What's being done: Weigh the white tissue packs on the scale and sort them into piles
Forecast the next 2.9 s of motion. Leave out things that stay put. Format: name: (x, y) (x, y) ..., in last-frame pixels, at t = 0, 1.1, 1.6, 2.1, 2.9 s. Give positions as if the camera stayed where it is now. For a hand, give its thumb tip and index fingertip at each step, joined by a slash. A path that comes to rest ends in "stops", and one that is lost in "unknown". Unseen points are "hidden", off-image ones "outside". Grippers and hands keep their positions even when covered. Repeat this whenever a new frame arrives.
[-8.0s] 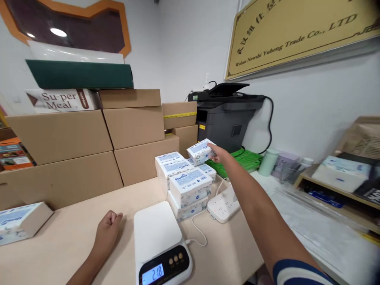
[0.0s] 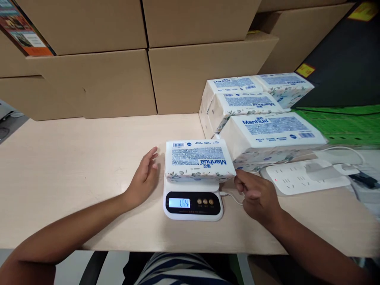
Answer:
right hand: (253, 194)/(235, 192) (245, 197)/(229, 195) (215, 181)/(215, 176) (218, 180)/(221, 165) (226, 180)/(222, 169)

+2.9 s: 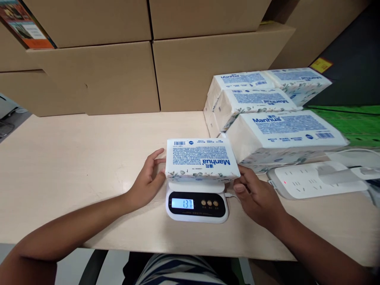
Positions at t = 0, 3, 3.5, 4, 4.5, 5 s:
white Manhua tissue pack: (202, 161) (193, 159) (185, 172) hidden (327, 91) (301, 96)
left hand: (165, 171)/(164, 149) (148, 180)/(159, 147) unknown
right hand: (233, 181)/(227, 169) (225, 203)/(226, 158) (216, 238)/(222, 164) unknown

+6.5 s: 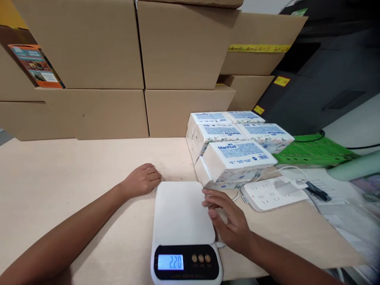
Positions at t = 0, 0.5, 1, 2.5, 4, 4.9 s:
white digital scale: (185, 231) (185, 230) (185, 229) (193, 241) (197, 241) (199, 255)
left hand: (158, 179)/(160, 183) (156, 175)/(154, 184) (157, 176)/(154, 185) (159, 180)/(156, 189) (154, 175)/(156, 183) (195, 135)/(193, 128)
right hand: (210, 210)/(205, 201) (208, 210)/(201, 204) (202, 209)/(197, 201) (205, 214)/(199, 208) (222, 211)/(214, 209) (292, 162)/(285, 153)

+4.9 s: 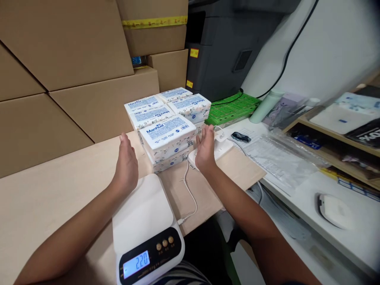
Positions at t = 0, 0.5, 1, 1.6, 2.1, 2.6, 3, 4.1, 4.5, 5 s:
white Manhua tissue pack: (168, 136) (158, 142) (144, 209) (148, 204) stops
left hand: (118, 135)/(125, 126) (105, 174)/(110, 117) (89, 249)/(101, 198) (99, 244)/(107, 193) (92, 243)/(103, 194) (90, 241)/(107, 190) (88, 241)/(106, 191) (80, 235)/(100, 192) stops
right hand: (212, 128)/(211, 121) (197, 183)/(197, 126) (168, 227)/(152, 193) (167, 226)/(152, 189) (166, 226)/(153, 183) (165, 225)/(151, 185) (186, 220)/(159, 182) (193, 210)/(165, 174) (194, 210)/(165, 174) (206, 212)/(171, 171)

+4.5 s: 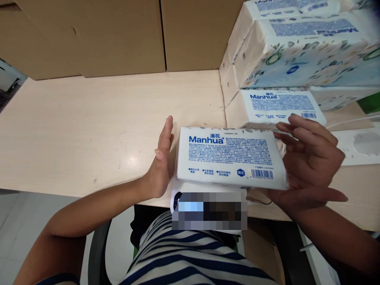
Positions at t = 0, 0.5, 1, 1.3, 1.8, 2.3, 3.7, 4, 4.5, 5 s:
white Manhua tissue pack: (229, 158) (229, 158) (229, 158) (223, 160) (220, 157) (170, 100) (85, 94) stops
left hand: (156, 149)/(172, 115) (157, 148)/(173, 115) (155, 151)/(171, 117) (159, 177)/(167, 120) (147, 157)/(151, 124) unknown
right hand: (331, 207)/(297, 132) (346, 220)/(305, 131) (273, 209)/(297, 140) (255, 198)/(290, 138) (284, 179)/(326, 133) (179, 149)/(232, 23) (80, 105)/(74, 84) (73, 104)/(76, 87) (71, 104)/(77, 86) (75, 102)/(78, 87)

